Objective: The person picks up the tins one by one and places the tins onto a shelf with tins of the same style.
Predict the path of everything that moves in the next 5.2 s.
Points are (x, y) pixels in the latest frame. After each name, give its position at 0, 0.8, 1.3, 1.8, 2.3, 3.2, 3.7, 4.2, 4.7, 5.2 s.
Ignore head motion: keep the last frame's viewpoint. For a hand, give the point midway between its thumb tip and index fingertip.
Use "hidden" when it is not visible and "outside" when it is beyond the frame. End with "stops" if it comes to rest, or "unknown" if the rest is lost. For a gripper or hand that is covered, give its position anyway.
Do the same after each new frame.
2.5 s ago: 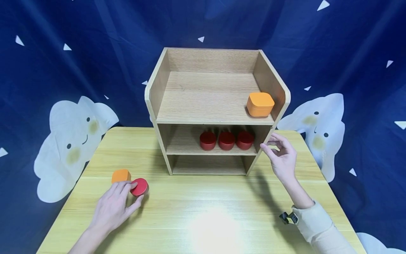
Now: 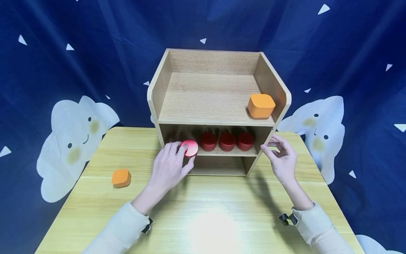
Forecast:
left hand: (187, 153) (187, 148) (188, 147) (189, 144) (189, 150) (174, 164) (155, 167) (137, 168) (124, 173) (120, 179)

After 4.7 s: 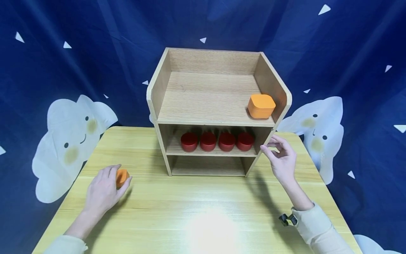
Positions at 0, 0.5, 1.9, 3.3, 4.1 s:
square orange tin: (121, 178) (121, 178) (121, 178) (130, 172) (144, 171)
left hand: (122, 174) (118, 179) (118, 181) (128, 174) (142, 174)

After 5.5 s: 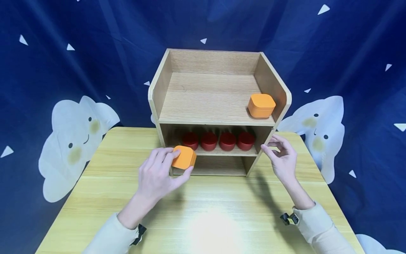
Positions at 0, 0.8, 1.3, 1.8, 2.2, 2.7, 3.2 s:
square orange tin: (184, 158) (206, 143) (217, 130) (224, 116) (232, 109) (236, 107) (237, 106)
left hand: (183, 160) (206, 147) (218, 133) (224, 120) (230, 113) (236, 109) (238, 107)

